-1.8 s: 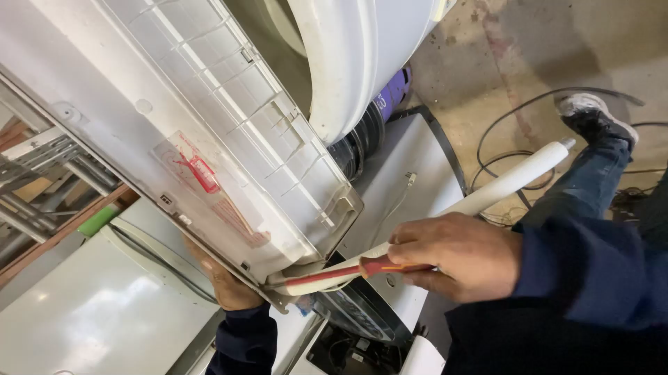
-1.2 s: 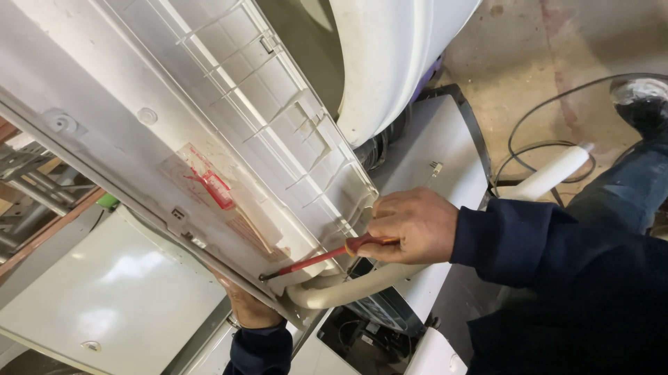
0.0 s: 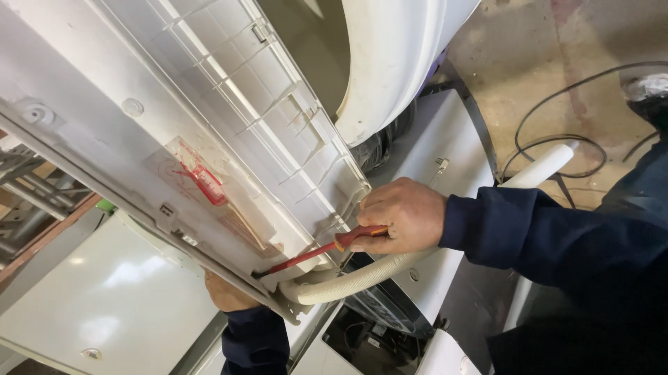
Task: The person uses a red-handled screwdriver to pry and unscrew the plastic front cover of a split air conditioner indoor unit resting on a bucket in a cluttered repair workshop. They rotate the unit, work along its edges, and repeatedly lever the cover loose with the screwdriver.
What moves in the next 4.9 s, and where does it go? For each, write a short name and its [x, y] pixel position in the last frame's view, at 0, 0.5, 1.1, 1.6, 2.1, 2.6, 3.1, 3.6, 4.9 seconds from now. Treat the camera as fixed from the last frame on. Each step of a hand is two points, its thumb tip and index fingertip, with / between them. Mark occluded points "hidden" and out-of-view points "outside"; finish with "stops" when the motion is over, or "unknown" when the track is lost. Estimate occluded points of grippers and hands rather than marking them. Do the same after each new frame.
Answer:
white split air conditioner indoor unit: [151, 99] [162, 99] [209, 80] [263, 69] [151, 114] [85, 85] [73, 55] [58, 88] outside
red-handled screwdriver: [334, 246] [332, 247] [408, 294] [200, 250] [166, 145] [220, 183] [197, 174] [42, 41] outside
left hand: [244, 265]/[226, 249] [256, 231]/[225, 219] [214, 224]/[244, 204] [226, 219]/[253, 224] [248, 297]/[262, 284] [266, 336]/[251, 292] [298, 326]/[243, 270] [306, 358]/[245, 299] [351, 222]/[306, 233]
right hand: [357, 252]/[376, 232] [357, 253]/[365, 235] [451, 337]/[482, 317] [244, 372]/[266, 315] [209, 202]/[202, 161] [235, 213]/[209, 178] [205, 206]/[184, 168] [65, 93]/[19, 25] outside

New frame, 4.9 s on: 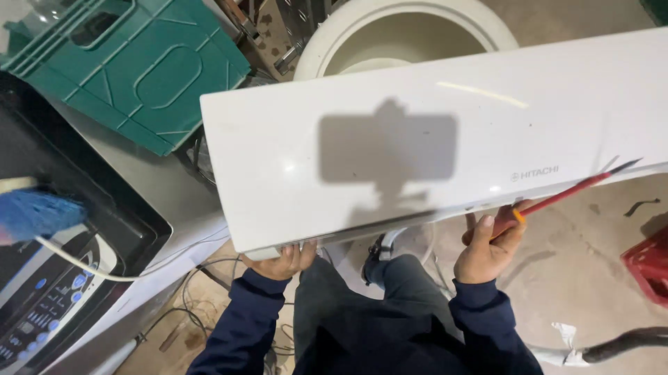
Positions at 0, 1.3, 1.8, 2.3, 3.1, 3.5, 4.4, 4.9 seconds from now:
white split air conditioner indoor unit: [491, 130] [463, 95] [446, 90] [425, 84] [372, 69] [375, 59] [293, 130] [317, 115]
red-handled screwdriver: [553, 199] [237, 26] [233, 37] [243, 41] [245, 30] [244, 20] [238, 4] outside
left hand: [309, 228]/[309, 226] [261, 218]/[284, 195] [250, 224]/[275, 194] [260, 203]/[270, 172] [255, 217]/[260, 170] [257, 206]/[263, 168] [232, 240]/[223, 216] [286, 188]/[259, 180]
right hand: [487, 219]/[518, 202] [251, 55]/[269, 38] [257, 64]/[267, 50] [260, 63]/[272, 57] [251, 49]/[269, 46] [253, 40]/[261, 34] [259, 36]/[267, 31] [261, 23]/[268, 21]

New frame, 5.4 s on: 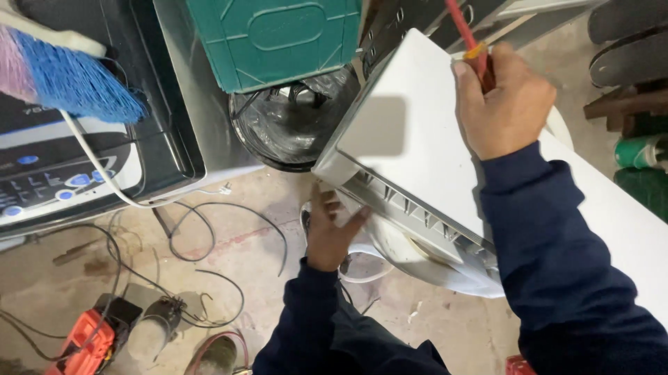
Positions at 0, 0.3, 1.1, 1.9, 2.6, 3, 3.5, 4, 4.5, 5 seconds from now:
white split air conditioner indoor unit: [590, 198] [665, 270] outside outside [635, 299] [631, 289] [634, 296] [637, 296] [651, 330] [630, 368]
red-handled screwdriver: [467, 36] [506, 185] [438, 365] [421, 347] [496, 323] [497, 290] [447, 308] [413, 319] [389, 327] [359, 274]
left hand: [369, 216]/[321, 185] [328, 212]/[310, 184] [527, 248]/[563, 191] [548, 247]/[573, 184] [532, 239]/[581, 183] [528, 237]/[574, 180] [542, 233]/[571, 178] [542, 230]/[581, 177] [558, 234]/[590, 177] [594, 266]/[614, 206]
right hand: [463, 68]/[483, 82] [522, 213]/[536, 207] outside [426, 370]/[405, 360] [486, 352]/[500, 343] [497, 306]/[514, 308] [519, 265]/[533, 275] [518, 271]/[540, 292] [402, 358]/[395, 349] [363, 293]/[354, 290]

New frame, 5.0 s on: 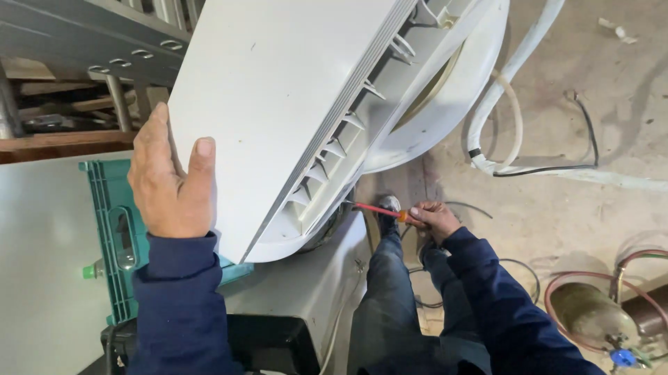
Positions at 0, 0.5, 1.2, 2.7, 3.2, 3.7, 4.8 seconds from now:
white split air conditioner indoor unit: [339, 57] [376, 32] [365, 30] [380, 103] [415, 98] [396, 88] hidden
red-handled screwdriver: [391, 213] [372, 208] [374, 213] [373, 237] [379, 234] [382, 233] [573, 8]
left hand: [211, 142]/[161, 112] [229, 131]/[177, 101] [219, 133]/[160, 104] [183, 180]/[140, 146] [201, 180]/[173, 148] [81, 187]/[98, 168] unknown
right hand: [413, 210]/[410, 218] [386, 201]/[374, 207] [375, 197]/[366, 196] [394, 248]/[378, 247] [395, 246]/[382, 250] [399, 243]/[398, 254] [541, 43]/[547, 38]

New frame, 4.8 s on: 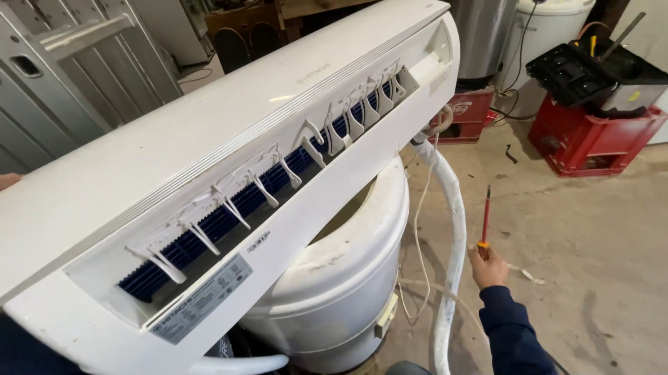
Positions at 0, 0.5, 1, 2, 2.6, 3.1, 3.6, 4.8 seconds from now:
white split air conditioner indoor unit: hidden hidden [277, 155] [269, 117] [250, 126] [230, 132] [202, 121] [173, 98]
red-handled screwdriver: [485, 229] [470, 250] [473, 253] hidden hidden hidden [347, 179] [100, 176]
right hand: [470, 252]/[476, 250] [457, 258]/[466, 265] [445, 250]/[453, 251] unknown

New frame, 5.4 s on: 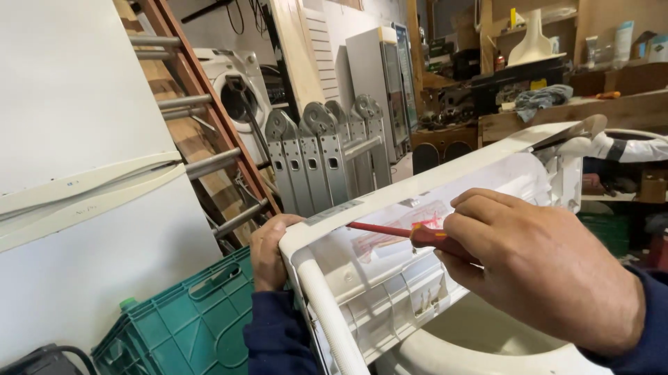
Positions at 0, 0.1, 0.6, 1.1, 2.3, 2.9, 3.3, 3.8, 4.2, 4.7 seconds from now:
white split air conditioner indoor unit: [433, 214] [431, 209] [444, 199] [449, 210] [444, 221] [444, 225] [443, 216] [434, 232] [434, 240] [432, 271]
red-handled screwdriver: [415, 235] [412, 231] [386, 233] [397, 243] [431, 236] [434, 232] [419, 244] [395, 228] [385, 224] [393, 221]
left hand: [278, 226]/[302, 222] [279, 227]/[303, 223] [286, 235]/[306, 228] [320, 259]/[290, 230] [305, 262]/[290, 233] [304, 261]/[290, 233] [306, 262]/[291, 234] [309, 265]/[297, 235] [310, 264]/[299, 237] [309, 254]/[328, 213]
right hand: [450, 261]/[460, 239] [440, 255]/[453, 237] [426, 251]/[407, 227] [450, 275]/[444, 253] [463, 262]/[459, 225] [466, 256]/[467, 233] [445, 272]/[436, 251] [431, 251]/[437, 239] [416, 235]/[418, 231] [418, 235]/[440, 223]

